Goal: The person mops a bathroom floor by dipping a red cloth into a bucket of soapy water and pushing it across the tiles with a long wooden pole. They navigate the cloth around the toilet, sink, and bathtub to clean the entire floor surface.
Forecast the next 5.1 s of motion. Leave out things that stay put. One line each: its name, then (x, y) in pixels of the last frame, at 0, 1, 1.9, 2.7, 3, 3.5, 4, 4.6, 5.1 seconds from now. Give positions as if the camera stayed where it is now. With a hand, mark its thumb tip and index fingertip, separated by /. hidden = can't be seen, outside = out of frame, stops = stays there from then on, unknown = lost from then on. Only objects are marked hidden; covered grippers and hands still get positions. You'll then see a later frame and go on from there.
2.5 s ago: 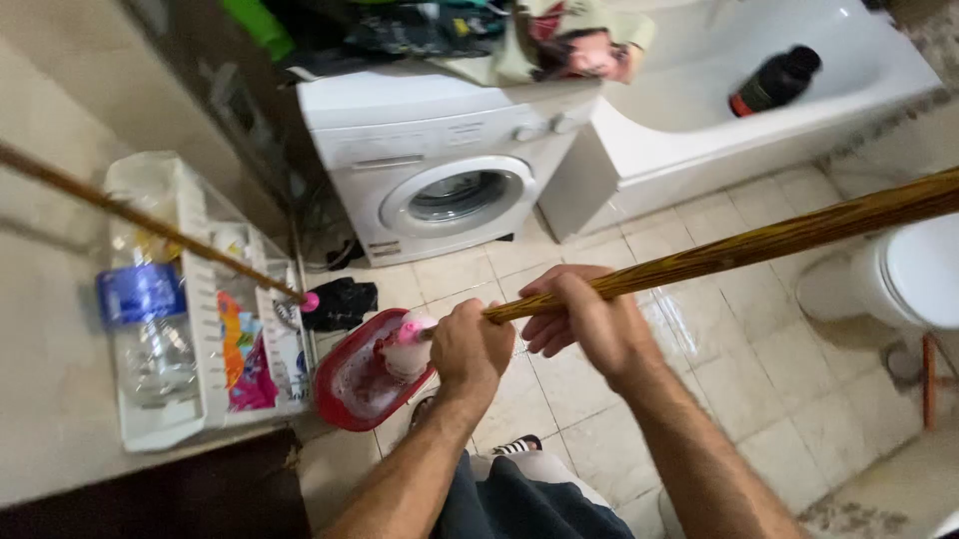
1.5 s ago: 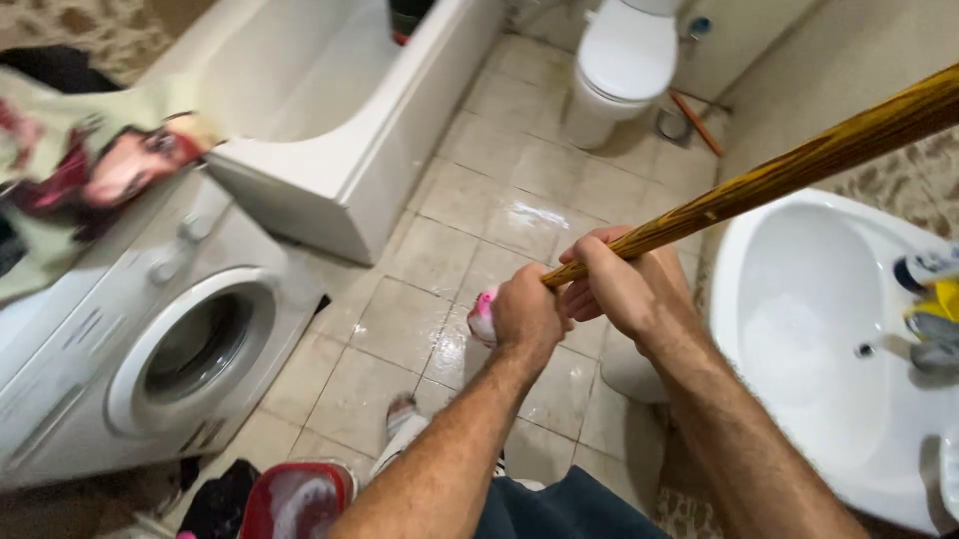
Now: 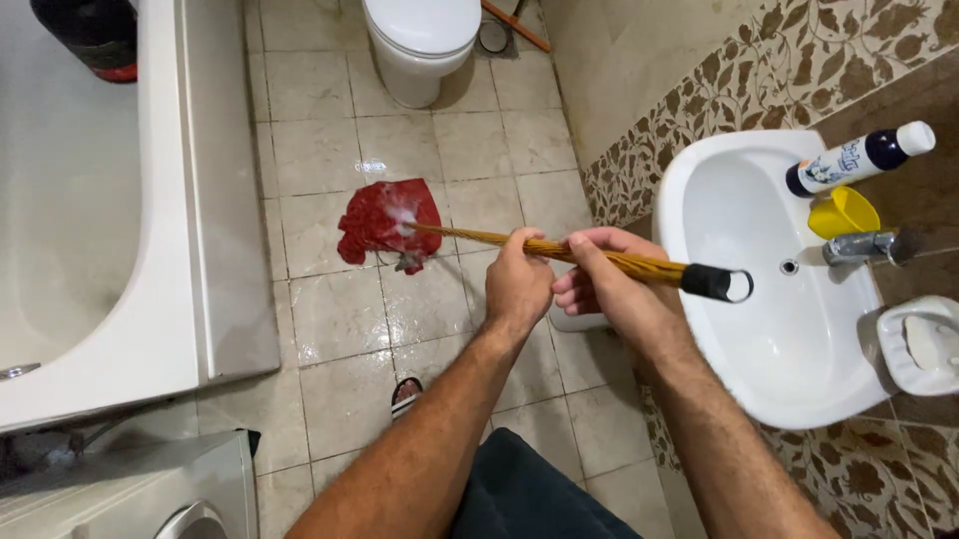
wooden-handled mop with red cloth head: (494, 240) (544, 381) (487, 331) (530, 402) (497, 366) (428, 251) (410, 242) (468, 356) (428, 255)
left hand: (538, 254)/(538, 235) (578, 402)/(549, 380) (525, 369)/(506, 341) (568, 448)/(543, 429) (528, 409)/(510, 394) (477, 314)/(450, 289) (452, 304)/(434, 289) (517, 441)/(494, 422) (461, 316)/(445, 301)
right hand: (579, 239)/(566, 249) (639, 488)/(617, 483) (613, 455)/(587, 426) outside/(624, 518) (594, 524)/(570, 464) (497, 368)/(480, 330) (477, 358)/(465, 322) (551, 524)/(535, 478) (492, 374)/(490, 350)

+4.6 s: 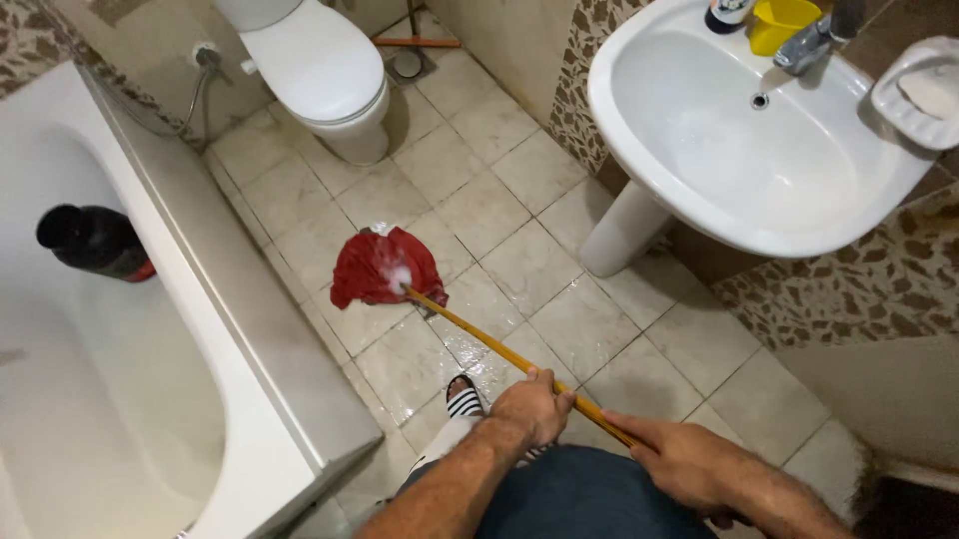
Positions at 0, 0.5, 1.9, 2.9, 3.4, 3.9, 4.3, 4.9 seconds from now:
wooden-handled mop with red cloth head: (494, 346) (418, 283) (378, 299) (271, 187) (227, 139) (302, 218) (326, 266) (263, 176)
left hand: (572, 395)/(549, 390) (474, 317)/(460, 311) (433, 350)/(428, 335) (315, 251)/(324, 215) (270, 189)/(275, 166) (344, 277)/(352, 242) (351, 339)/(372, 296) (291, 237)/(314, 206)
right hand: (637, 452)/(610, 418) (511, 350)/(506, 331) (477, 406)/(478, 383) (297, 224)/(309, 213) (246, 169)/(257, 159) (347, 279)/(352, 260) (398, 355)/(405, 332) (292, 219)/(306, 209)

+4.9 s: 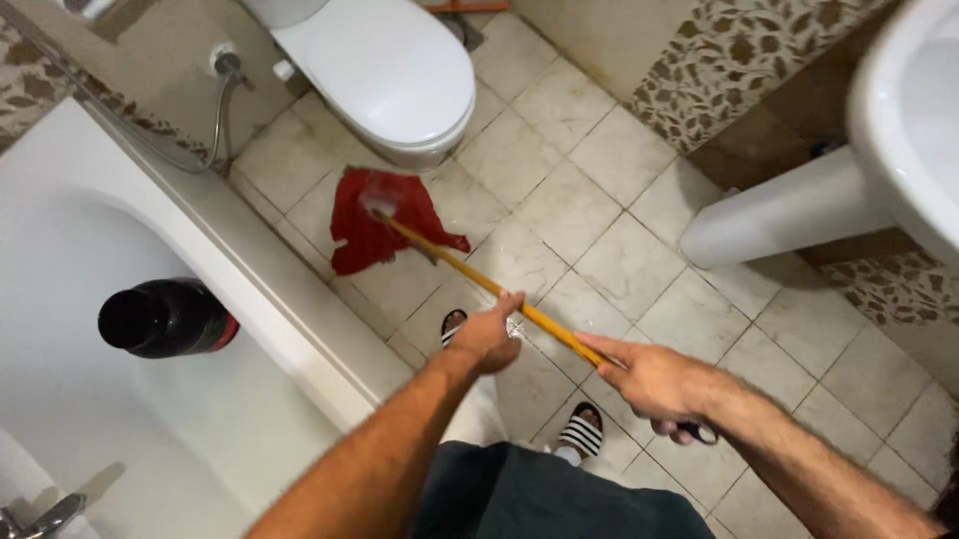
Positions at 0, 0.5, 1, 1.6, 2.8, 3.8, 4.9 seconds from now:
wooden-handled mop with red cloth head: (479, 279) (359, 179) (431, 242) (555, 364) (308, 187) (578, 369) (462, 260)
left hand: (514, 344)/(519, 294) (402, 237)/(401, 196) (463, 292)/(464, 255) (596, 425)/(600, 380) (367, 241)/(352, 199) (639, 420)/(606, 379) (489, 310)/(496, 272)
right hand: (602, 370)/(580, 335) (441, 236)/(428, 216) (528, 312)/(509, 282) (730, 478)/(693, 430) (386, 233)/(375, 217) (750, 488)/(708, 451) (572, 335)/(550, 305)

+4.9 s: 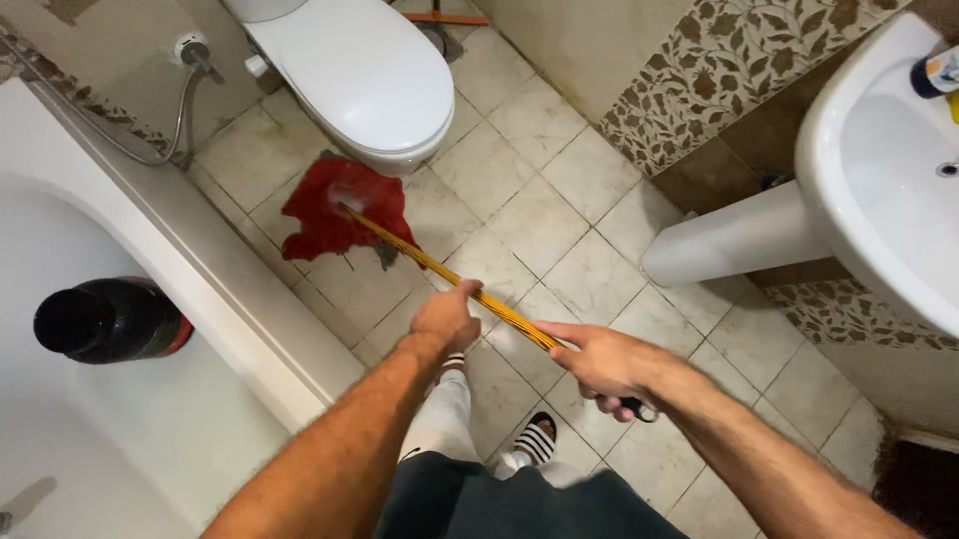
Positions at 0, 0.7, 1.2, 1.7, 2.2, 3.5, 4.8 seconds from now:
wooden-handled mop with red cloth head: (447, 274) (502, 313) (674, 421) (666, 395) (585, 290) (785, 422) (671, 225)
left hand: (470, 323)/(477, 286) (540, 357)/(510, 309) (711, 480)/(673, 418) (686, 462)/(652, 405) (600, 354)/(580, 303) (844, 526)/(780, 453) (672, 295)/(650, 244)
right hand: (555, 353)/(532, 322) (625, 415)/(598, 384) outside outside/(792, 518) (706, 412)/(680, 380) outside (808, 318)/(770, 300)

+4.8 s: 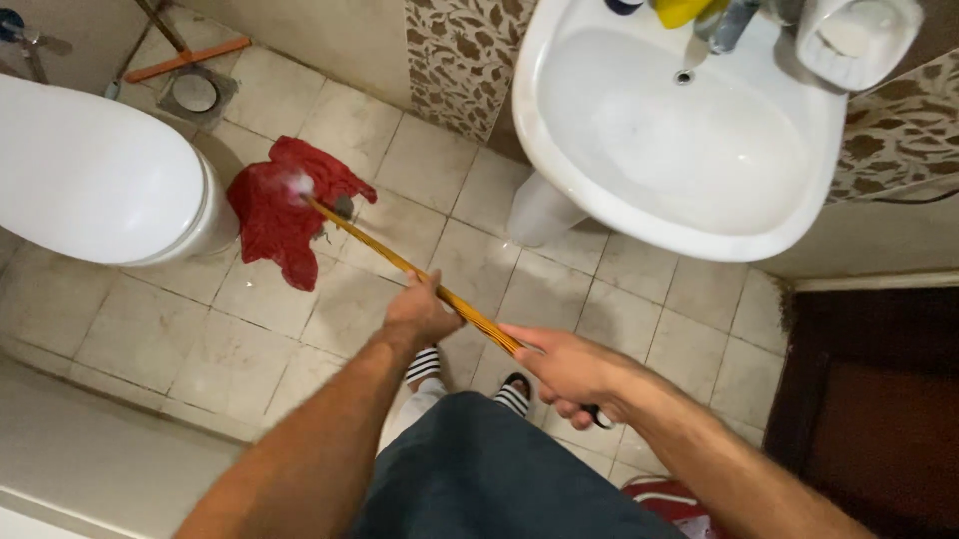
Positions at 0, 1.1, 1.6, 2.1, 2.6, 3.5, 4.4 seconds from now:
wooden-handled mop with red cloth head: (408, 268) (500, 256) (378, 133) (322, 72) (384, 147) (445, 304) (326, 428)
left hand: (462, 321)/(431, 269) (551, 313)/(514, 262) (441, 204)/(412, 162) (381, 144)/(354, 103) (452, 218)/(426, 185) (509, 323)/(489, 303) (396, 405)/(375, 390)
right hand: (524, 351)/(503, 328) (638, 344)/(608, 324) (467, 180)/(460, 175) (400, 112)/(389, 109) (483, 217)/(480, 212) (615, 334)/(578, 319) (473, 388)/(452, 385)

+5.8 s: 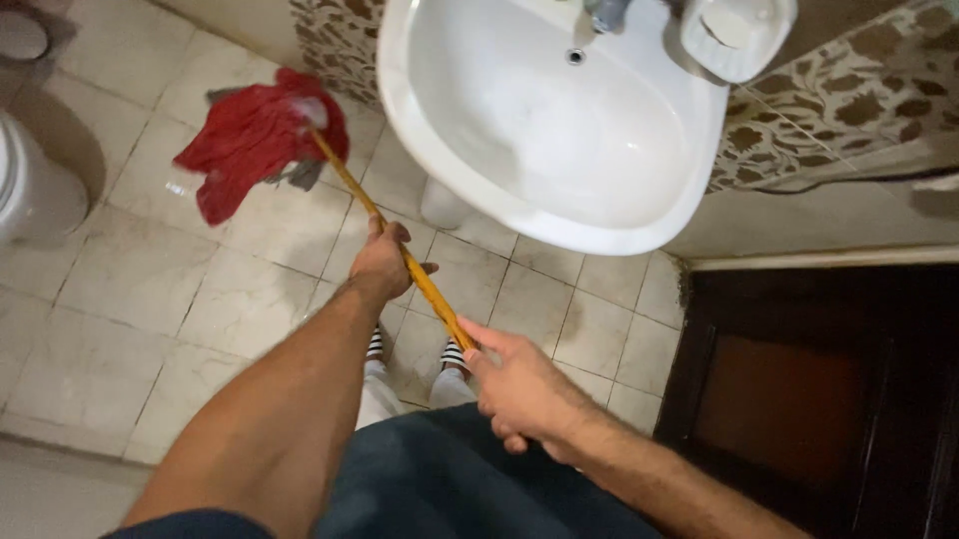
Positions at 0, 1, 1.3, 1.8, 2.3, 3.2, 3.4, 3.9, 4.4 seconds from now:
wooden-handled mop with red cloth head: (372, 210) (380, 445) (375, 500) (407, 418) (448, 299) (426, 298) (439, 341) (457, 451) outside
left hand: (426, 274)/(402, 237) (457, 407)/(418, 400) (439, 443)/(408, 440) (445, 402)/(436, 393) (490, 331)/(456, 314) (479, 331)/(459, 305) (485, 359)/(470, 333) (514, 438)/(482, 417) (464, 522)/(439, 509)
right hand: (470, 355)/(461, 321) (587, 446)/(542, 422) (560, 478)/(522, 465) (617, 449)/(577, 434) (625, 415)/(597, 389) (596, 453)/(572, 382) (629, 478)/(595, 411) (675, 519)/(624, 466) outside

